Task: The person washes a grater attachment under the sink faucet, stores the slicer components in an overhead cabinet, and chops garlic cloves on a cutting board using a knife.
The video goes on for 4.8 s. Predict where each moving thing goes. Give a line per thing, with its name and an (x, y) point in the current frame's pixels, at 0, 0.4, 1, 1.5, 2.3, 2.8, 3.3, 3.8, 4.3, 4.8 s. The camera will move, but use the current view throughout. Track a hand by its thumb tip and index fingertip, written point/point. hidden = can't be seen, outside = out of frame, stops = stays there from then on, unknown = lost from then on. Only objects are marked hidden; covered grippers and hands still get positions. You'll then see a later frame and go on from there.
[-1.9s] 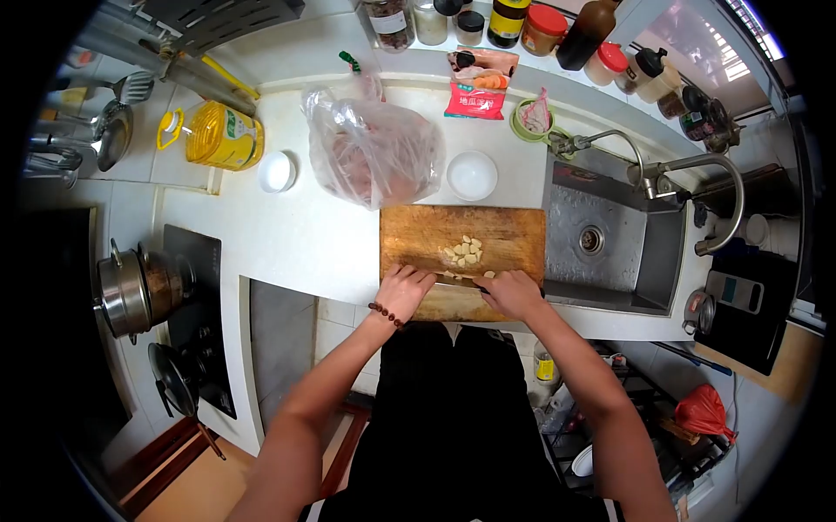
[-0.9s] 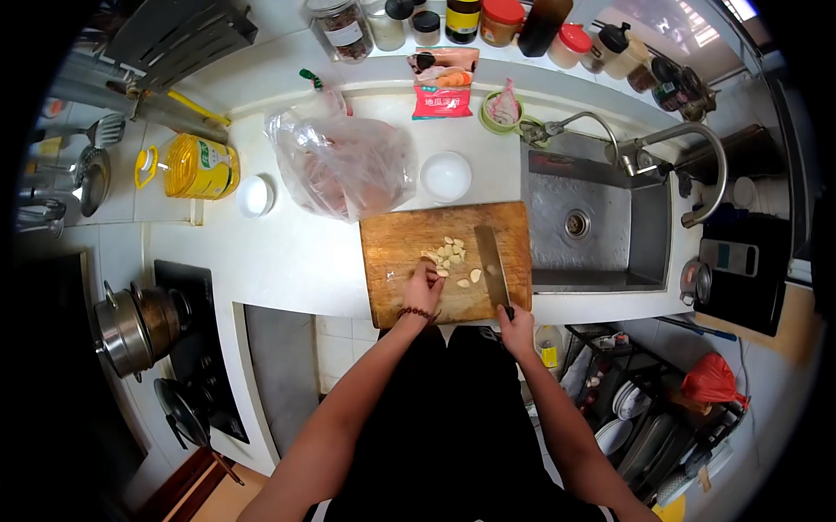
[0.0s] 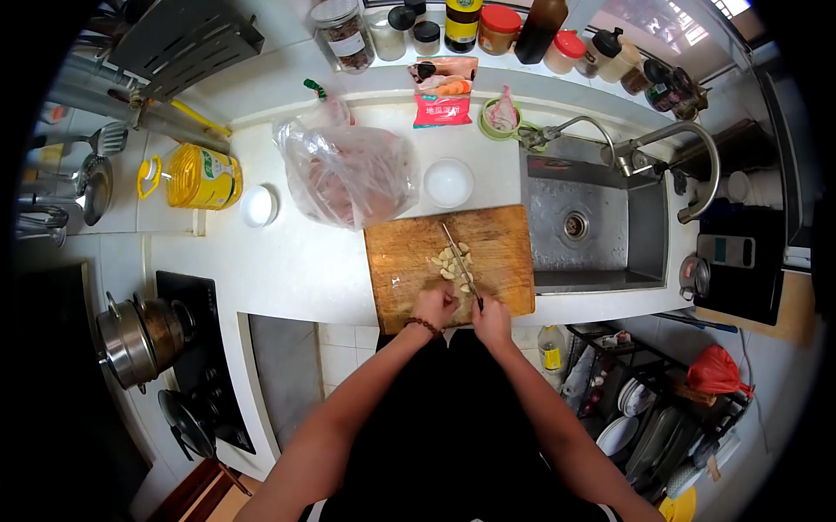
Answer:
kitchen knife with black handle: (461, 260) (471, 258) (464, 255) (456, 260) (447, 261) (444, 256) stops
left hand: (457, 302)/(450, 294) (455, 286)/(449, 283) (456, 284)/(449, 281) (455, 286)/(449, 283) (450, 287)/(448, 284) (427, 267)/(424, 255) (433, 226)/(433, 220) (443, 238)/(431, 238) stops
right hand: (475, 301)/(477, 295) (480, 296)/(485, 302) (479, 291)/(482, 295) (471, 297)/(474, 301) (462, 298)/(464, 296) (463, 293)/(468, 297) (456, 294)/(460, 296) (447, 294)/(451, 292) stops

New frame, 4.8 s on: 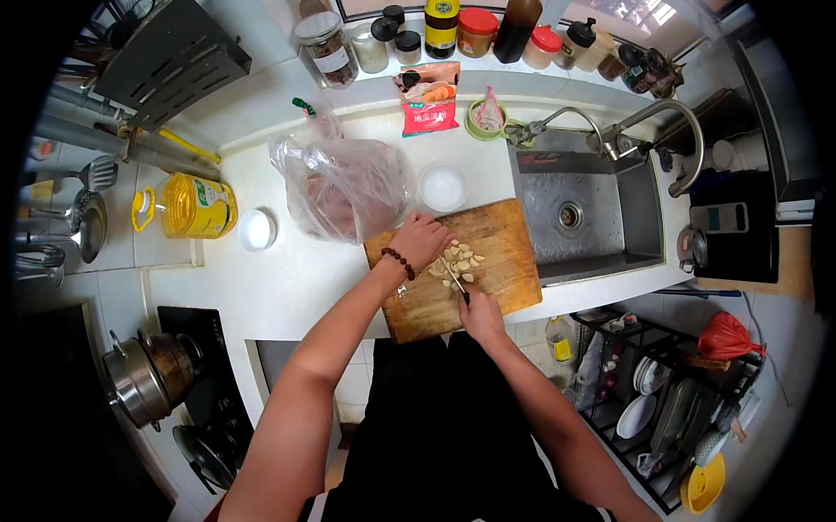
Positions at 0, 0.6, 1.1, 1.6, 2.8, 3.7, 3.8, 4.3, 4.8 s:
kitchen knife with black handle: (445, 264) (452, 261) (456, 255) (460, 256) (459, 246) stops
left hand: (450, 239)/(437, 240) (457, 235)/(445, 237) (462, 228)/(450, 230) (467, 230)/(454, 232) (458, 215)/(447, 219) (451, 215)/(439, 223) (448, 220)/(438, 227) stops
right hand: (462, 296)/(464, 290) (468, 293)/(469, 285) (471, 288)/(473, 277) (477, 290)/(478, 281) (484, 270)/(486, 268) (490, 260)/(490, 257) stops

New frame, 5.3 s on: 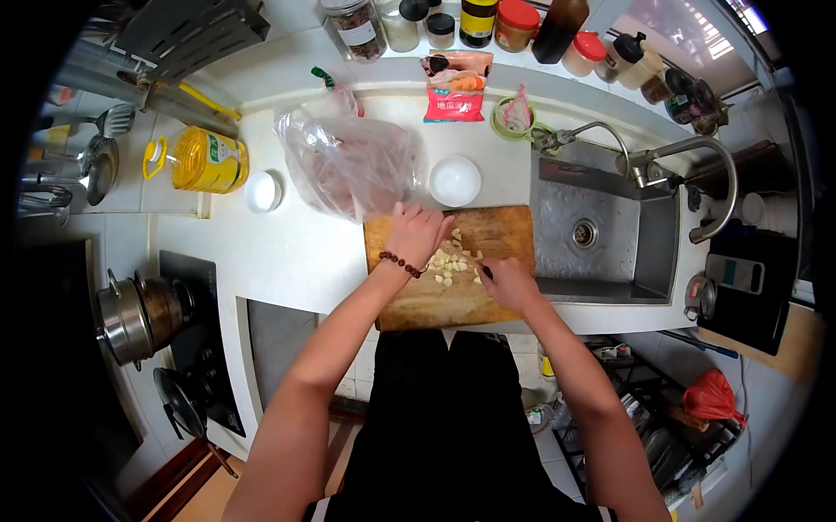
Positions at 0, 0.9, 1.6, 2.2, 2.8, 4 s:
kitchen knife with black handle: (455, 251) (449, 258) (452, 257) (440, 264) stops
left hand: (448, 219)/(435, 227) (448, 233)/(436, 237) (449, 231)/(436, 235) (437, 239)/(425, 242) (439, 237)/(427, 241) (438, 229)/(426, 235)
right hand: (483, 273)/(483, 270) (475, 285)/(474, 280) (477, 287)/(478, 282) (466, 294)/(464, 284) (469, 291)/(468, 282) (468, 286)/(470, 281)

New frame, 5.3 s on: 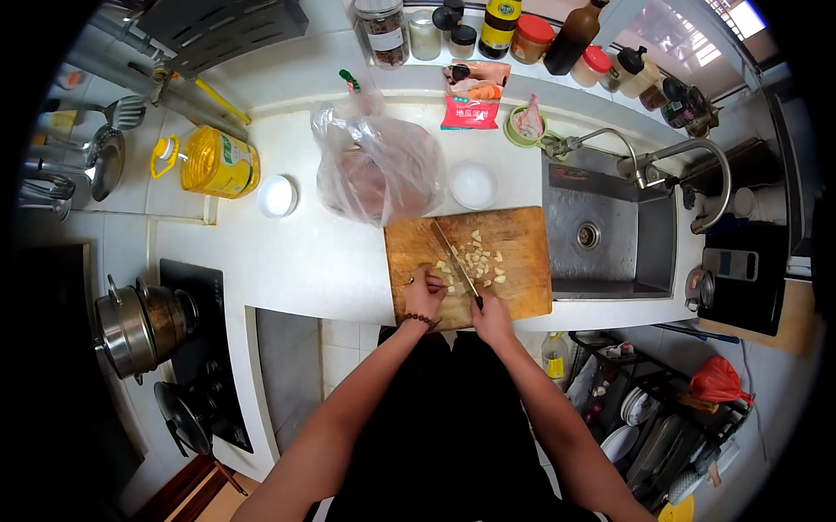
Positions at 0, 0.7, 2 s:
kitchen knife with black handle: (456, 261) (450, 260) (480, 259)
left hand: (446, 288)/(433, 267) (427, 294)/(423, 284) (453, 300)/(446, 287)
right hand: (473, 299)/(474, 291) (464, 301)/(468, 297) (488, 302)/(492, 307)

